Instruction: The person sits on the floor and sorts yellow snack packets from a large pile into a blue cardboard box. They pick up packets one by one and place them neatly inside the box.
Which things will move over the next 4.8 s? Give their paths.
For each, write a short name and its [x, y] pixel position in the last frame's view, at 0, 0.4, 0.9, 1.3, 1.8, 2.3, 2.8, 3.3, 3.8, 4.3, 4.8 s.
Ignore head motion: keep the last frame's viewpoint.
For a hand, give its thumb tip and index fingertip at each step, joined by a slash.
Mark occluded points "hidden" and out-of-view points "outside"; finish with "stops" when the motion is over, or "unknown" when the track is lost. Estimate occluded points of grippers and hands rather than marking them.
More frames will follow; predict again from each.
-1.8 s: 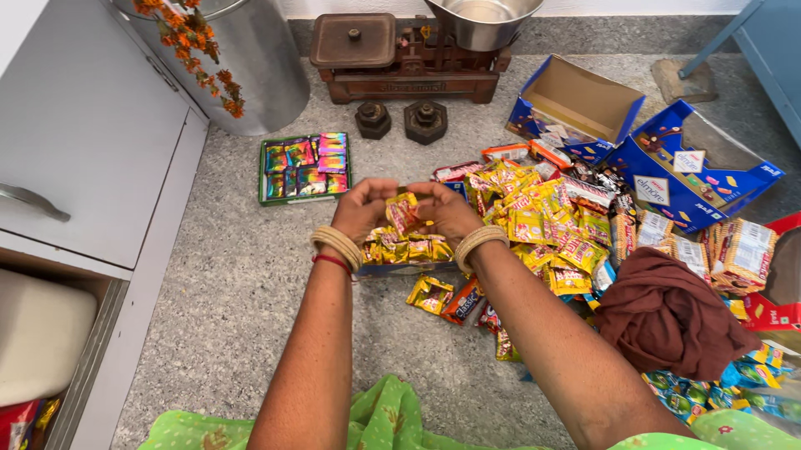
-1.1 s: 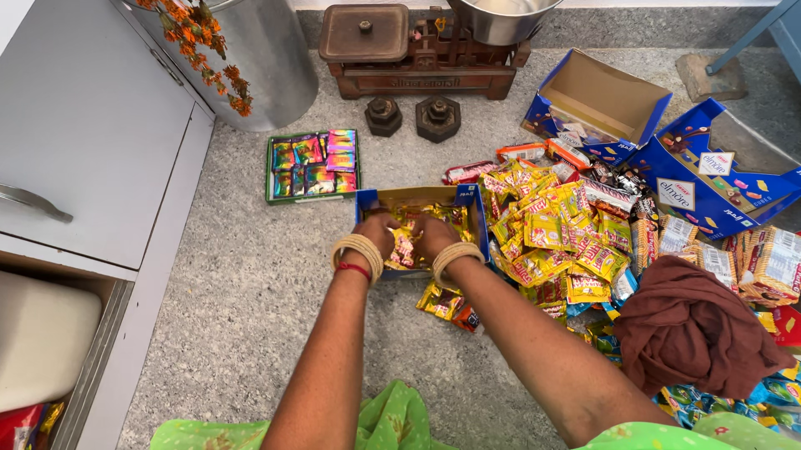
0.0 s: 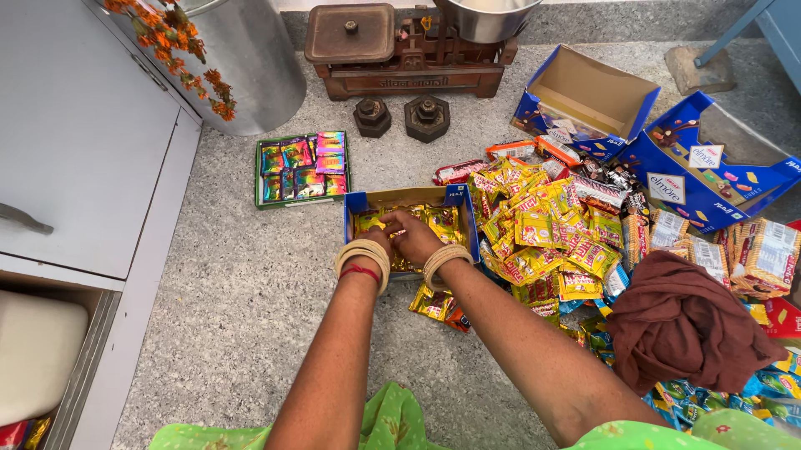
yellow snack packet: [393, 247] [398, 247] [371, 260] [371, 260] [371, 260] [371, 260] hidden hidden hidden hidden hidden
small bunch of yellow snack packets: hidden hidden hidden [528, 214] [533, 218] [515, 202] [484, 189] [411, 202] [402, 243] [400, 249] hidden
left hand: [379, 237]/[374, 233] [383, 241]/[377, 230] [477, 213]/[483, 192] [517, 233]/[512, 218] [518, 233]/[515, 209] [490, 195]/[498, 187] [468, 191]/[459, 176] [406, 193]/[393, 172] [380, 222]/[385, 219] [388, 252]/[391, 241] [448, 203]/[450, 194]
right hand: [395, 242]/[385, 221] [396, 246]/[384, 222] [484, 199]/[480, 183] [537, 234]/[541, 214] [537, 237]/[544, 207] [535, 213]/[537, 186] [505, 195]/[500, 157] [429, 205]/[433, 198] [416, 247]/[410, 232] [412, 264]/[405, 260] [456, 209]/[449, 204]

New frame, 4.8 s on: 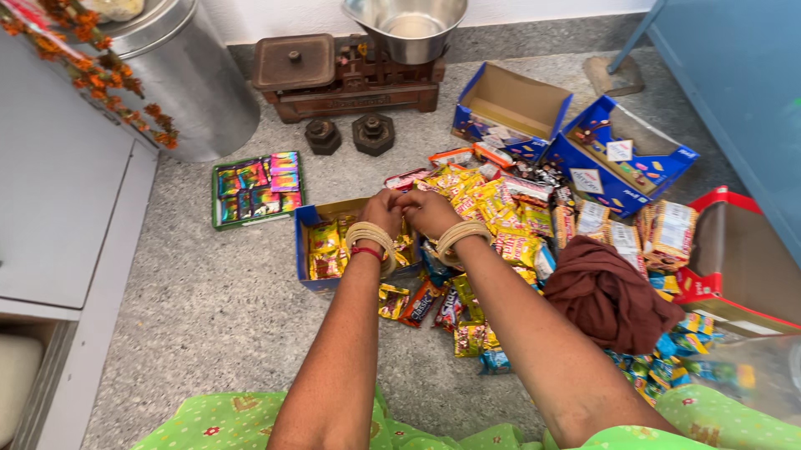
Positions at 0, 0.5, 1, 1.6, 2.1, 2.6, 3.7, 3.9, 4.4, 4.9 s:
yellow snack packet: hidden [464, 220] [468, 218] [431, 202] [375, 228] [379, 260] hidden hidden hidden hidden
small bunch of yellow snack packets: hidden hidden hidden hidden hidden hidden [476, 239] [478, 229] [479, 216] [413, 209]
left hand: [398, 208]/[400, 200] [454, 228]/[450, 216] [460, 224]/[452, 210] [421, 197]/[422, 196] [368, 219]/[368, 218] [378, 250]/[380, 250] [461, 245]/[462, 228] [460, 247]/[462, 226] [463, 230]/[454, 225] [401, 210]/[398, 206]
right hand: [404, 212]/[397, 208] [472, 224]/[468, 217] [470, 223]/[472, 214] [445, 198]/[443, 192] [392, 215]/[386, 202] [387, 259]/[370, 247] [484, 245]/[485, 225] [483, 233]/[479, 218] [510, 197]/[505, 178] [447, 191]/[442, 176]

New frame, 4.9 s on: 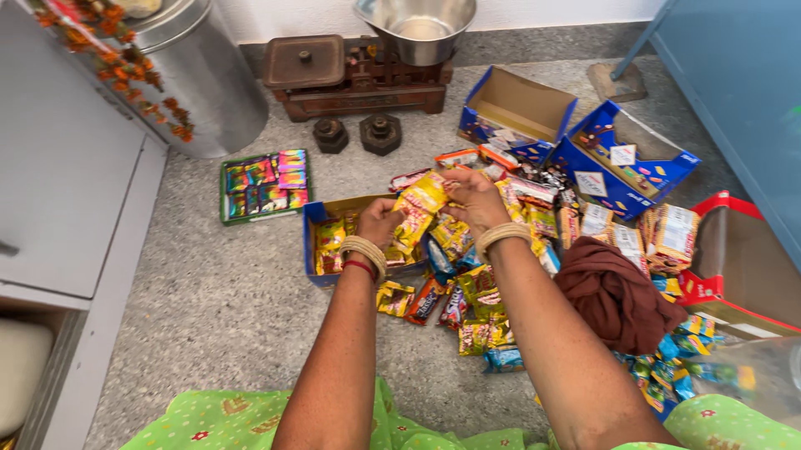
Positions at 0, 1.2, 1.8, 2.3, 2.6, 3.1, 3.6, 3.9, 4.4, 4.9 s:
small bunch of yellow snack packets: [418, 209] [341, 231] [338, 235] [336, 238] [337, 243] [340, 252] stops
yellow and gold snack packet: [394, 299] [394, 299] [394, 299] [394, 299] [394, 299] [394, 299] [401, 301] [411, 301] [439, 268] [424, 213]
left hand: [406, 210]/[402, 206] [333, 241]/[325, 229] [345, 259]/[335, 241] [351, 266]/[346, 242] [365, 242]/[359, 224] [441, 247]/[446, 226] [396, 309]/[389, 293] [408, 311]/[407, 291] [443, 284]/[435, 264] [409, 221]/[397, 200]
right hand: [451, 192]/[447, 177] [355, 229]/[340, 222] [348, 254]/[338, 233] [350, 261]/[334, 230] [365, 228]/[352, 211] [443, 240]/[438, 229] [417, 303]/[409, 295] [423, 308]/[419, 298] [442, 286]/[443, 267] [429, 211]/[434, 207]

